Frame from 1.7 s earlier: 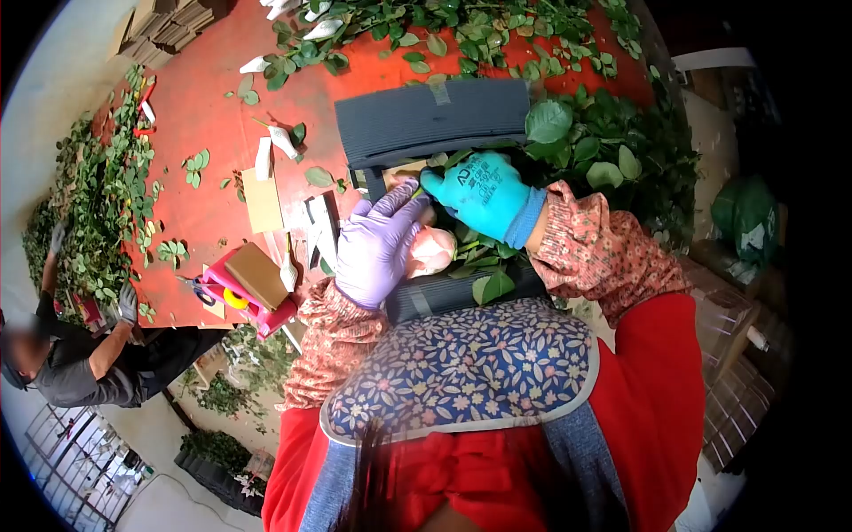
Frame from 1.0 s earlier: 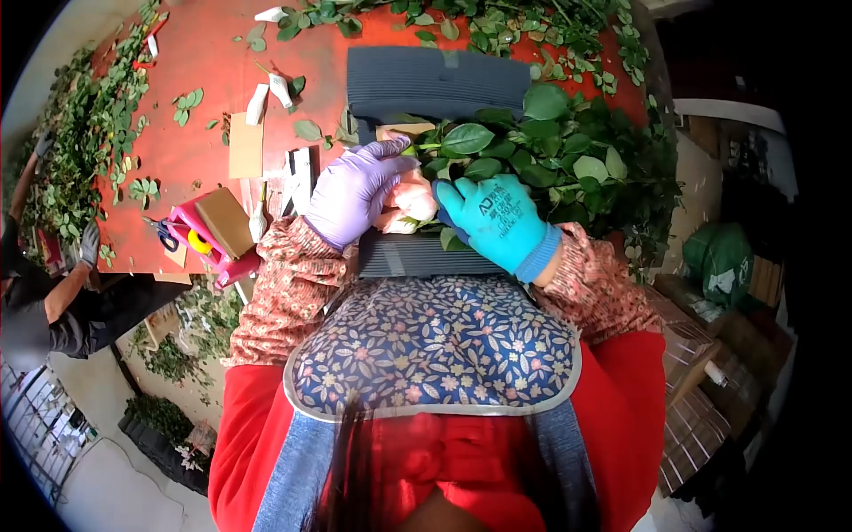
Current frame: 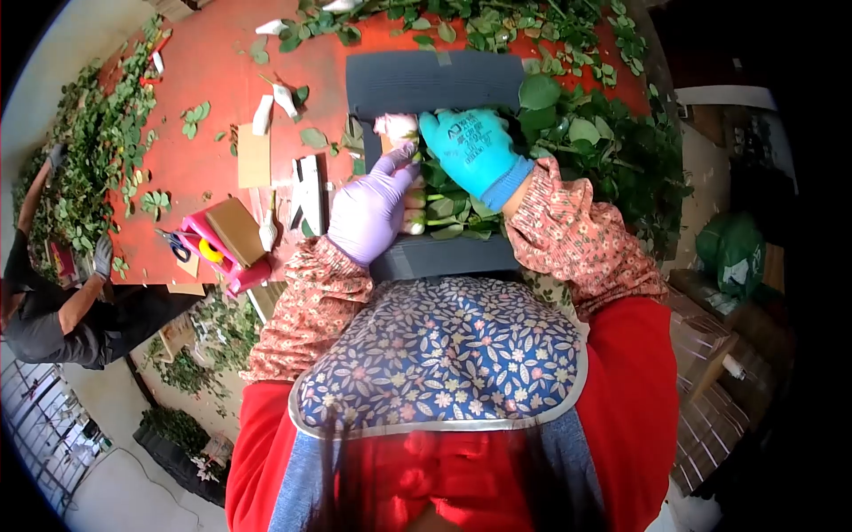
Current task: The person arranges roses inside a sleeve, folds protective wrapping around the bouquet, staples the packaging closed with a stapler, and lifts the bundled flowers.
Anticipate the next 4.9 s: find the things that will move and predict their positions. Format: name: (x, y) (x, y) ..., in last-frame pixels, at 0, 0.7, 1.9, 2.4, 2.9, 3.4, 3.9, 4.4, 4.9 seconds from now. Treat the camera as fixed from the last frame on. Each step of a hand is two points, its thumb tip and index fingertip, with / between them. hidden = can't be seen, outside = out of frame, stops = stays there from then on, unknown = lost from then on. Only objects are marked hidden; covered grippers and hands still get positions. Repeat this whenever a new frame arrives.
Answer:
bunch of pink roses: (513, 166) (542, 160) (540, 180) (505, 197) (470, 201) (448, 183) (435, 175) (446, 173) (521, 167)
left hand: (393, 191)/(416, 165) (404, 185)/(417, 163) (425, 211)/(443, 167) (406, 204)/(421, 162) (325, 244)/(320, 223) (409, 208)/(405, 177) (412, 215)/(415, 183) (412, 224)/(417, 190) (420, 198)/(420, 155)
right hand: (443, 135)/(435, 116) (442, 145)/(420, 120) (574, 143)/(565, 132) (541, 163)/(532, 127) (454, 167)/(438, 146) (457, 165)/(438, 137) (431, 158)/(421, 138) (442, 154)/(439, 138) (450, 156)/(443, 142)

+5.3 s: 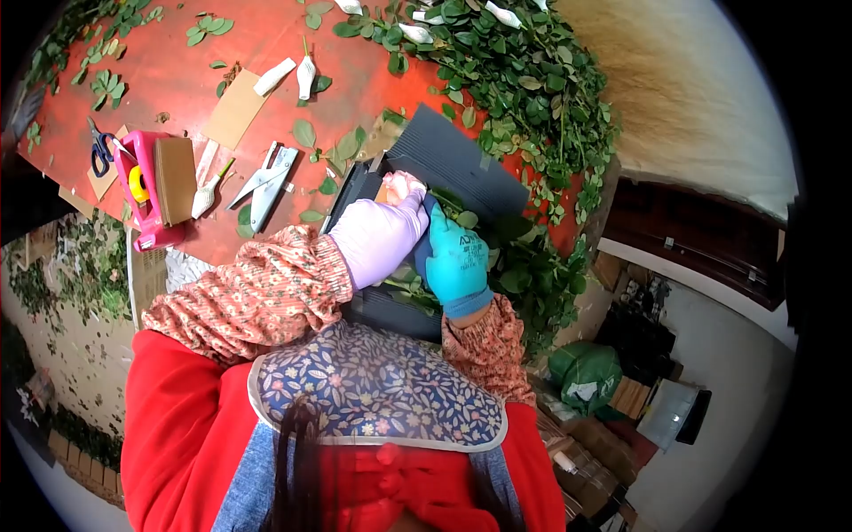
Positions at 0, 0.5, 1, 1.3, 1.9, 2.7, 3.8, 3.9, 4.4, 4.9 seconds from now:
bunch of pink roses: (486, 246) (494, 259) (478, 272) (478, 261) (481, 265) (480, 265) (472, 257) (471, 258) (471, 267) (465, 264)
left hand: (396, 228)/(419, 197) (328, 189)/(374, 186) (376, 261)/(408, 239) (375, 260)/(404, 244) (360, 205)/(398, 204) (400, 216)/(421, 209) (402, 219)/(415, 210) (395, 223)/(411, 212) (357, 310)/(375, 289) (331, 247)/(349, 232)
right hand: (429, 240)/(432, 205) (428, 221)/(436, 199) (440, 228)/(444, 207) (421, 225)/(425, 220) (419, 226)/(425, 227) (411, 286)/(418, 269) (397, 305)/(397, 297) (397, 305)/(397, 295) (389, 313)/(389, 301) (383, 319)/(393, 306)

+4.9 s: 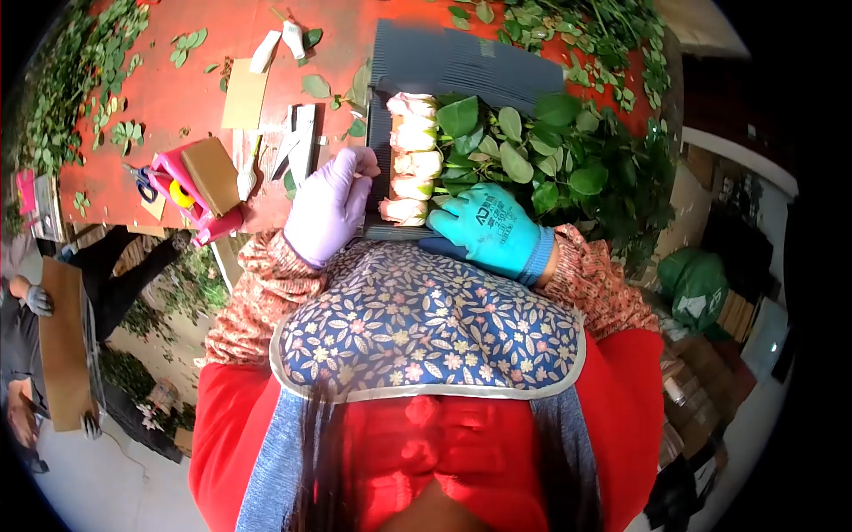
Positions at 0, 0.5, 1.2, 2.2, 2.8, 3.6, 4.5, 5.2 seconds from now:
bunch of pink roses: (513, 160) (508, 153) (517, 156) (509, 155) (516, 140) (525, 134) (505, 142) (505, 141)
left hand: (358, 179)/(370, 158) (402, 266)/(410, 232) (367, 189)/(399, 165) (405, 199)/(432, 181) (402, 225)/(424, 204) (412, 198)/(435, 156) (416, 194)/(431, 160) (429, 167)/(434, 139)
right hand: (437, 241)/(446, 225) (457, 206)/(456, 187) (443, 197)/(446, 191) (453, 213)/(461, 208) (456, 169)/(457, 162) (457, 171)/(462, 164) (468, 150)/(459, 130) (481, 145)/(468, 114)

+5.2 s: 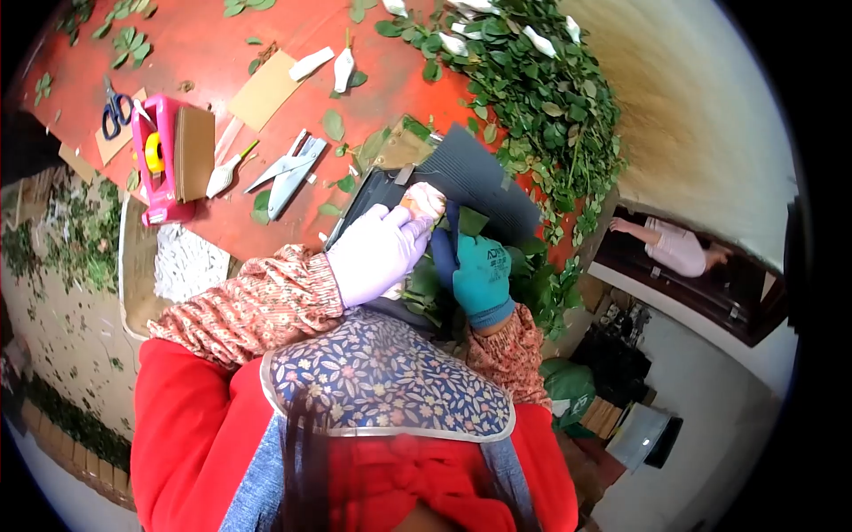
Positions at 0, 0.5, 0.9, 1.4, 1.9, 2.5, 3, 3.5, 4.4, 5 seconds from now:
bunch of pink roses: (459, 246) (491, 256) (460, 258) (507, 260) stops
brown cardboard piece: (265, 90) (265, 90) (265, 90) (285, 86) (321, 85) (425, 221) (427, 218) (417, 204) (422, 185) (434, 203)
left hand: (410, 252)/(425, 232) (404, 234)/(437, 210) (414, 206)/(433, 193) (288, 120)/(273, 79) (318, 109)/(324, 104) (370, 225)/(358, 219) (427, 248)/(437, 217) (406, 227)/(409, 190) (405, 192)/(404, 186) (411, 268)/(419, 242)
right hand: (451, 248)/(453, 220) (438, 235)/(440, 208) (479, 223)/(487, 195) (491, 255)/(504, 227) (455, 252)/(465, 229) (444, 223)/(435, 239) (437, 219)/(433, 246) (419, 295)/(431, 264) (427, 228)/(432, 220) (439, 238)/(448, 232)

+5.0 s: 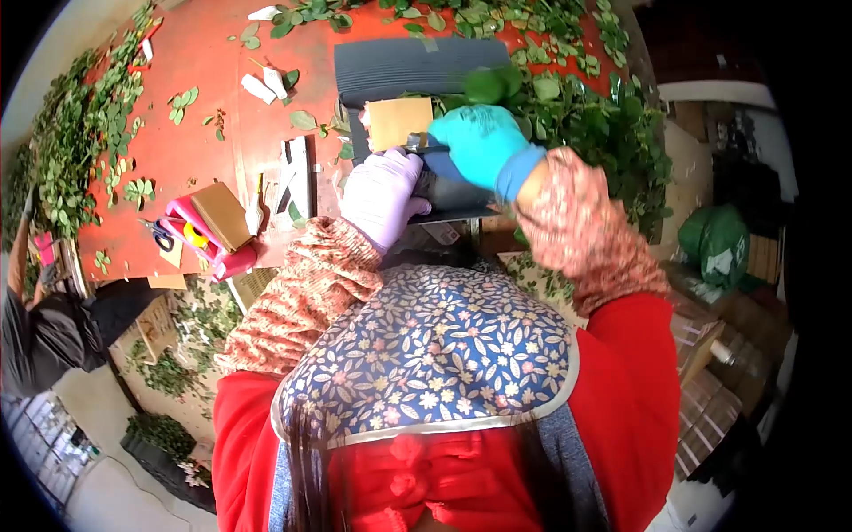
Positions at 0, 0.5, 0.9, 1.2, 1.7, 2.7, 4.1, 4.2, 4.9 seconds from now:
black corrugated wrapping sleeve: (426, 140) (408, 130) (403, 122) (406, 141) (382, 158) (372, 164) (398, 146) (403, 141) (403, 140)
brown cardboard piece: (399, 122) (384, 125) (375, 125) (372, 125) hidden hidden hidden hidden hidden
clear plastic film: hidden hidden hidden hidden hidden (361, 158) (419, 139) stops
left hand: (423, 203)/(409, 172) (397, 204)/(384, 128) (391, 203)/(379, 124) (390, 204)/(378, 119) (383, 203)/(366, 176) (327, 183)/(341, 186) (349, 162)/(351, 159) stops
right hand: (431, 152)/(439, 139) (421, 49)/(413, 19) (370, 62)/(377, 48) (382, 103)/(372, 91) (378, 160)/(380, 153) (408, 175)/(400, 169) (446, 228)/(460, 182) (454, 206)/(458, 177) (474, 165)/(476, 167)

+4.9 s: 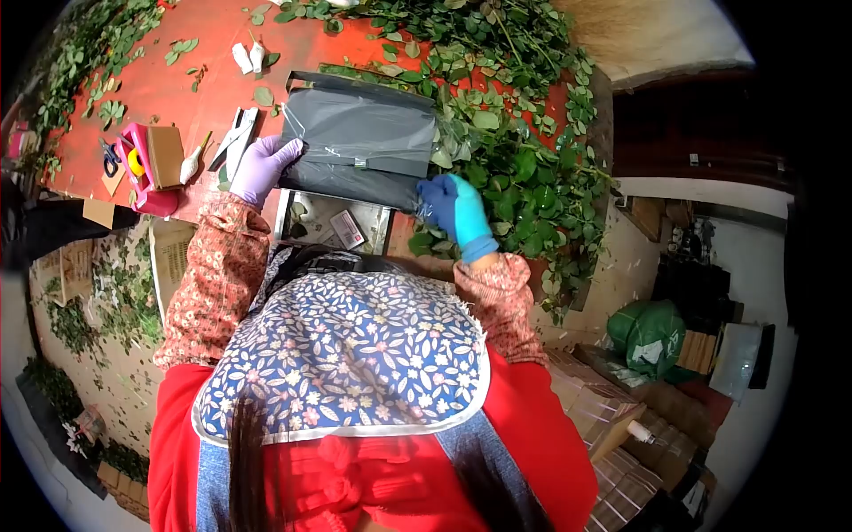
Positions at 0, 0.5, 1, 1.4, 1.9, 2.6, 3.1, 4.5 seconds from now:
black corrugated wrapping sleeve: (359, 141) (359, 142) (356, 139) (356, 140) (372, 138) (403, 151) (396, 149) (394, 152)
silver plier stapler: (237, 140) (237, 140) (237, 140) (237, 140) (237, 140) (237, 140) (237, 140) (297, 176)
clear plastic film: (379, 144) (386, 135) (385, 132) (381, 133) (397, 131) (427, 144) (419, 139) (418, 140)
left hand: (303, 142)/(306, 144) (301, 142)/(303, 144) (297, 151)/(302, 151) (283, 154)/(290, 153) (313, 146)/(301, 161) (331, 159)/(333, 162) (276, 163)/(246, 141) (272, 212)/(293, 184)
right hand: (421, 186)/(422, 190) (498, 153)/(488, 164) (321, 196)/(338, 145) (329, 200)/(333, 151) (341, 189)/(347, 139) (379, 197)/(366, 152) (376, 193)/(365, 156) (368, 195)/(360, 150)

